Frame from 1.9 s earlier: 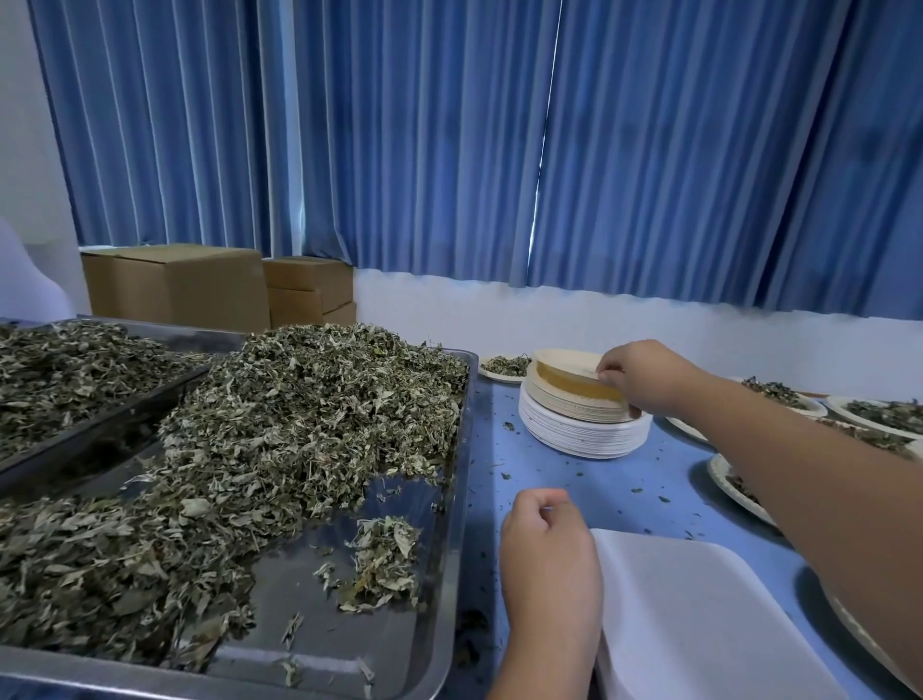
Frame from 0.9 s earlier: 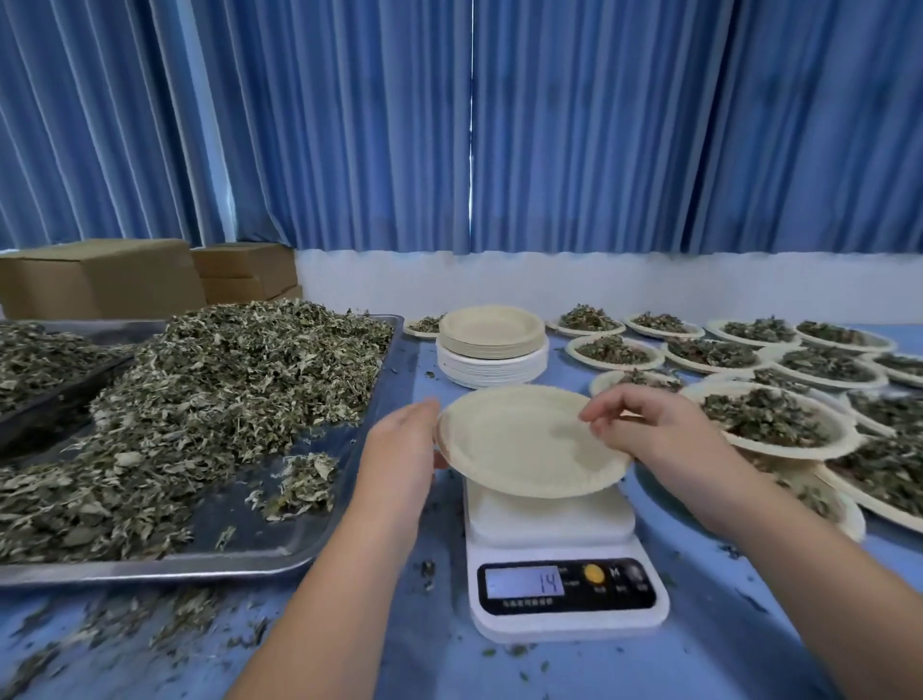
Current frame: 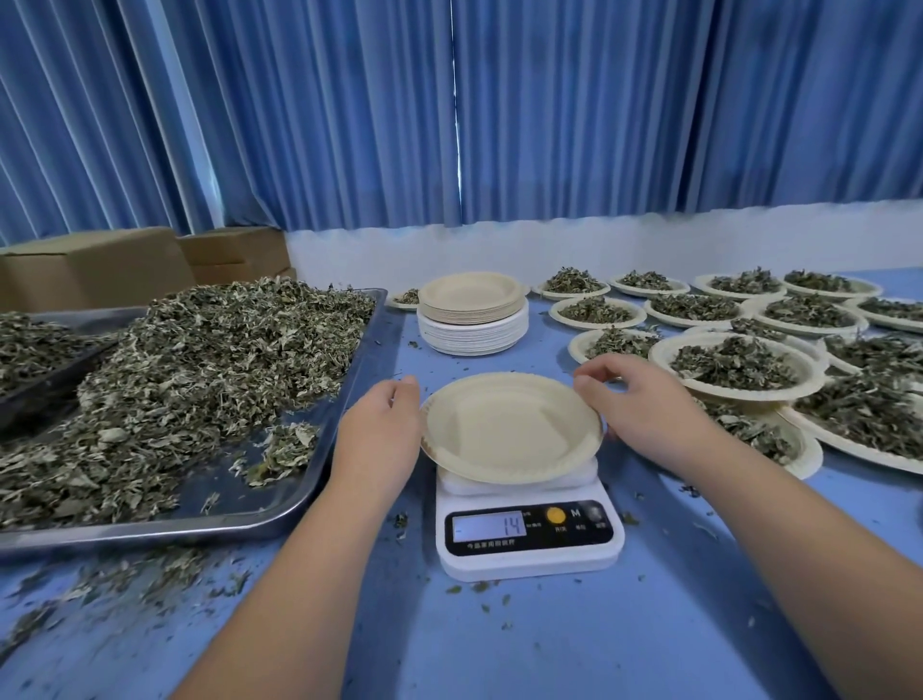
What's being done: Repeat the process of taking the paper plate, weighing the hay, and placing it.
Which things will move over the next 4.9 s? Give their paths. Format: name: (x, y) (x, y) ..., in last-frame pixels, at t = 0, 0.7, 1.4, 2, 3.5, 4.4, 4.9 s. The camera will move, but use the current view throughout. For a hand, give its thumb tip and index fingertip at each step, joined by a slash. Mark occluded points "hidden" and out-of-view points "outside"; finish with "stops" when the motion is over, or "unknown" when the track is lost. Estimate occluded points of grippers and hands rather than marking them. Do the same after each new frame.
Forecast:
handful of dried hay: hidden hidden hidden (279, 442) (359, 368) (521, 424) (521, 424)
left hand: (402, 372)/(416, 400) (380, 368)/(392, 358) (305, 382)/(280, 369) (328, 390)/(304, 395) (396, 339)/(375, 378) (403, 371)/(402, 362) (216, 463)/(179, 434)
right hand: (574, 376)/(570, 383) (581, 357)/(581, 380) (580, 345)/(581, 340) (580, 345)/(577, 351) (583, 349)/(580, 368) (580, 360)/(571, 364) (578, 360)/(570, 364)

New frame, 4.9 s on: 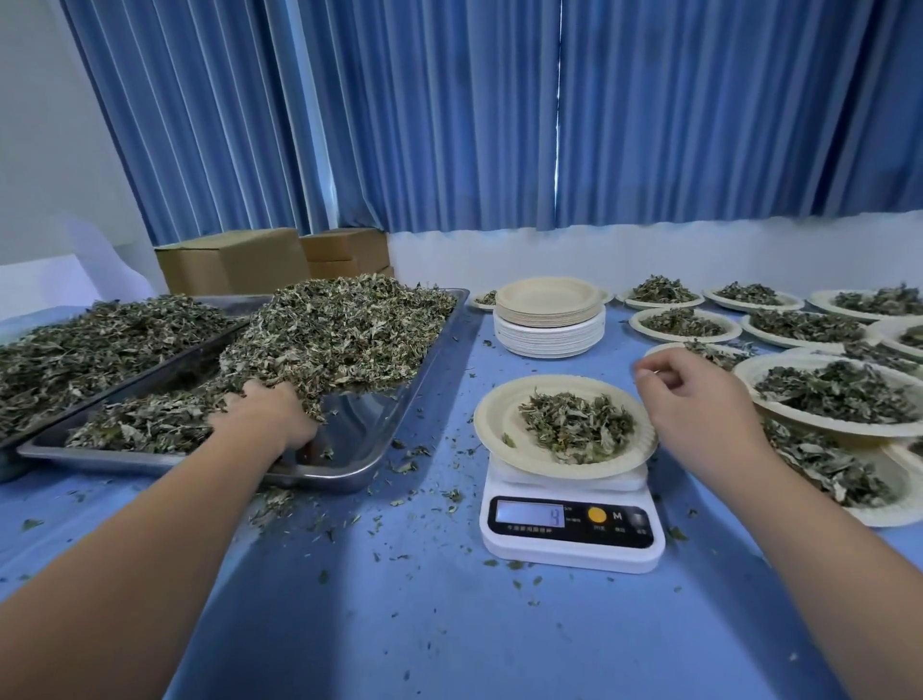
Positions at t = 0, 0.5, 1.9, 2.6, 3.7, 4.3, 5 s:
handful of dried hay: hidden (321, 433) (371, 422) (352, 409) (549, 384) (563, 409) hidden
left hand: (311, 427)/(286, 400) (319, 430)/(328, 419) (363, 430)/(388, 415) (353, 390)/(372, 373) (562, 377)/(582, 344) (538, 402)/(577, 367) (537, 398)/(567, 377)

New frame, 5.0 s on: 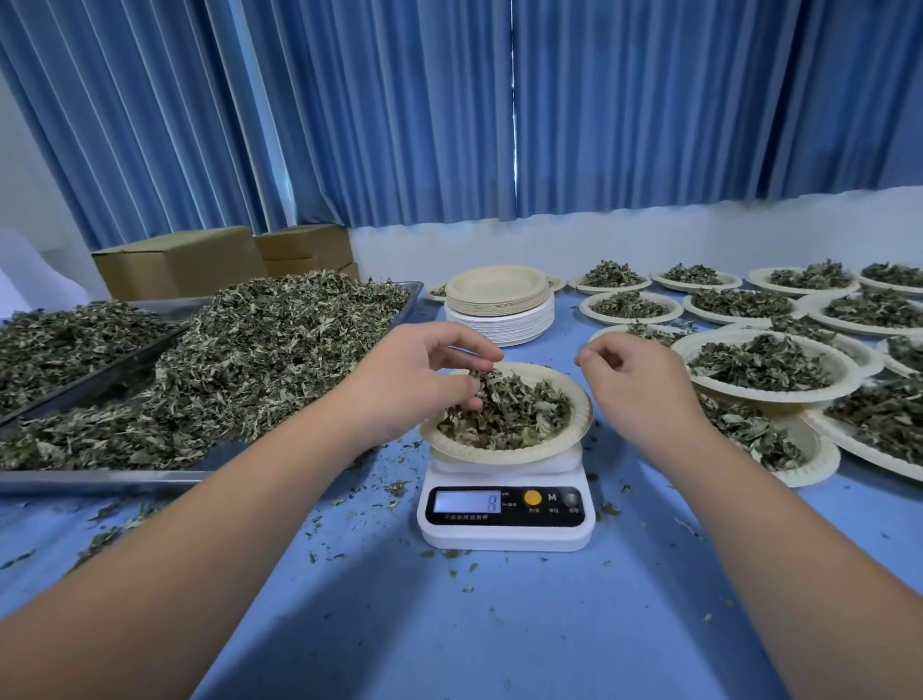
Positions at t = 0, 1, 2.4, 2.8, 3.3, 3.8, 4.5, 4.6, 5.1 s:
pinch of dried hay: (483, 385) (427, 345) hidden hidden hidden hidden hidden hidden hidden
left hand: (471, 386)/(497, 364) (412, 341)/(420, 315) (377, 419)/(414, 404) (364, 451)/(387, 444) (347, 440)/(364, 441) (330, 356)/(355, 347) (397, 335)/(416, 347) (392, 344)/(409, 347) (422, 393)/(432, 402)
right hand: (589, 350)/(575, 366) (588, 352)/(577, 369) (586, 354)/(573, 369) (584, 355)/(570, 373) (584, 358)/(571, 374) (585, 357)/(572, 375) (615, 355)/(614, 386) (608, 356)/(621, 396) (587, 379)/(597, 416)

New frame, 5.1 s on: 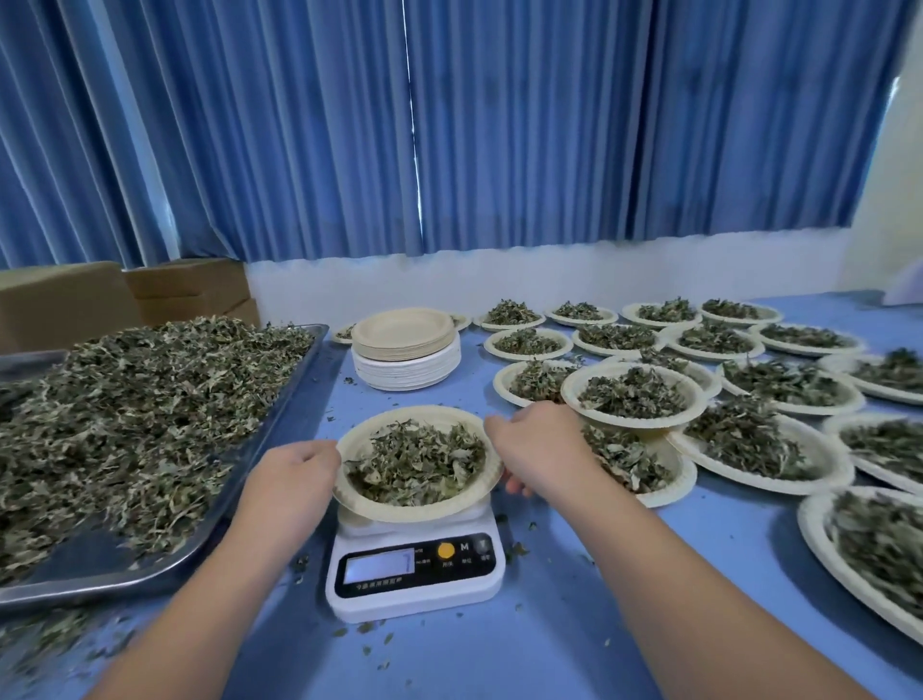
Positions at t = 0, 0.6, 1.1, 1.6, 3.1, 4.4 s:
beige paper plate: (417, 463) (616, 429) (760, 483) (764, 480) hidden (710, 460)
beige paper plate: (402, 328) (402, 328) (402, 328) (402, 328) (375, 327) (355, 315)
left hand: (329, 450)/(340, 459) (523, 438)/(555, 403) (683, 509)/(696, 472) (704, 526)/(715, 490) (349, 418)/(366, 412) (328, 409)/(339, 402)
right hand: (493, 421)/(504, 457) (729, 394)/(708, 399) (881, 446)/(878, 469) (898, 456)/(869, 468) (389, 348)/(391, 323) (390, 322)/(384, 322)

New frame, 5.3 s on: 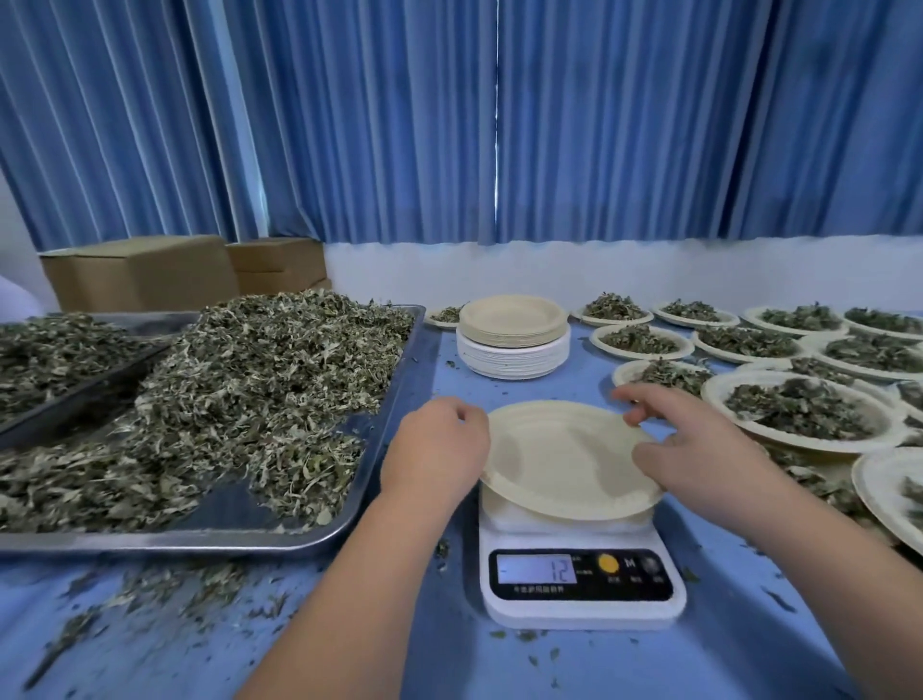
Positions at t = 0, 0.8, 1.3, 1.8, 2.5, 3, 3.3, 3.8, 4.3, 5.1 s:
handful of dried hay: hidden hidden hidden hidden hidden (346, 473) (324, 461) (295, 390) (571, 400) (563, 464)
left hand: (467, 400)/(474, 431) (369, 415)/(333, 464) (406, 452)/(355, 432) (386, 468)/(345, 487) (398, 466)/(350, 444) (383, 467)/(346, 473) (364, 449)/(345, 470) (338, 369)/(334, 381) (612, 420)/(590, 394) (356, 414)/(328, 382)
right hand: (633, 443)/(604, 388) (647, 399)/(646, 401) (644, 395)/(641, 408) (675, 554)/(712, 588) (678, 528)/(694, 557) (687, 485)/(677, 504) (694, 482)/(683, 501) (697, 462)/(681, 481) (696, 458)/(676, 482) (690, 446)/(668, 468)

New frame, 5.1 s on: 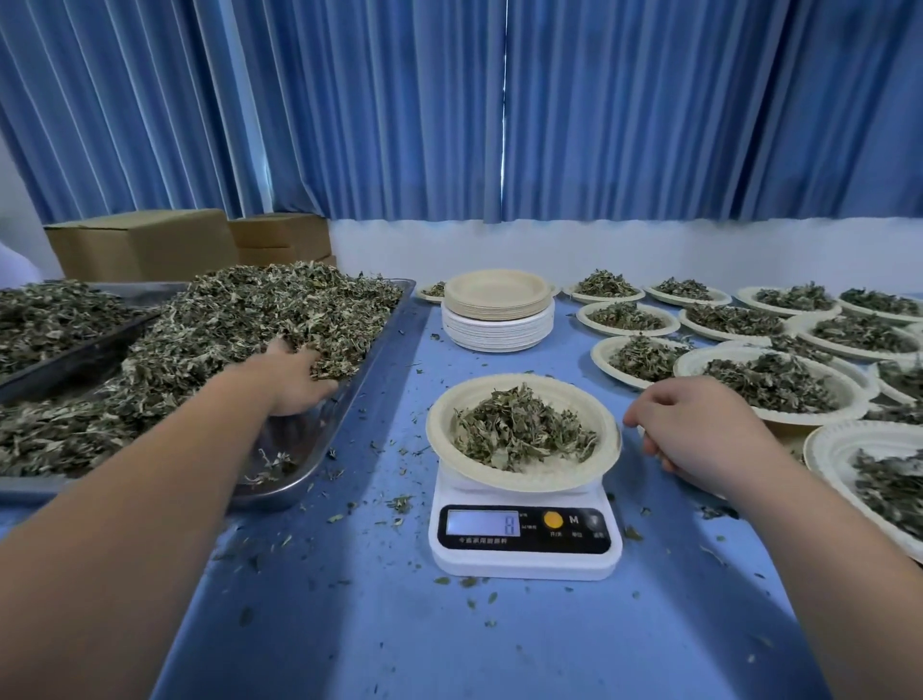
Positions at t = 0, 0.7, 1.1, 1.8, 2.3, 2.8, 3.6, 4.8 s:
small bunch of dried hay: hidden hidden (303, 397) (286, 363) (363, 313) (519, 373) (524, 405) (528, 393)
left hand: (336, 381)/(311, 350) (330, 424)/(336, 394) (298, 410)/(321, 403) (302, 355)/(286, 371) (391, 296)/(378, 336) (566, 335)/(551, 348) (430, 336)/(453, 339) (530, 385)/(554, 376)
right hand: (648, 413)/(625, 434) (645, 412)/(616, 430) (648, 413)/(624, 434) (647, 412)/(625, 432) (650, 410)/(624, 428) (649, 407)/(632, 424) (642, 402)/(620, 414) (637, 399)/(615, 409)

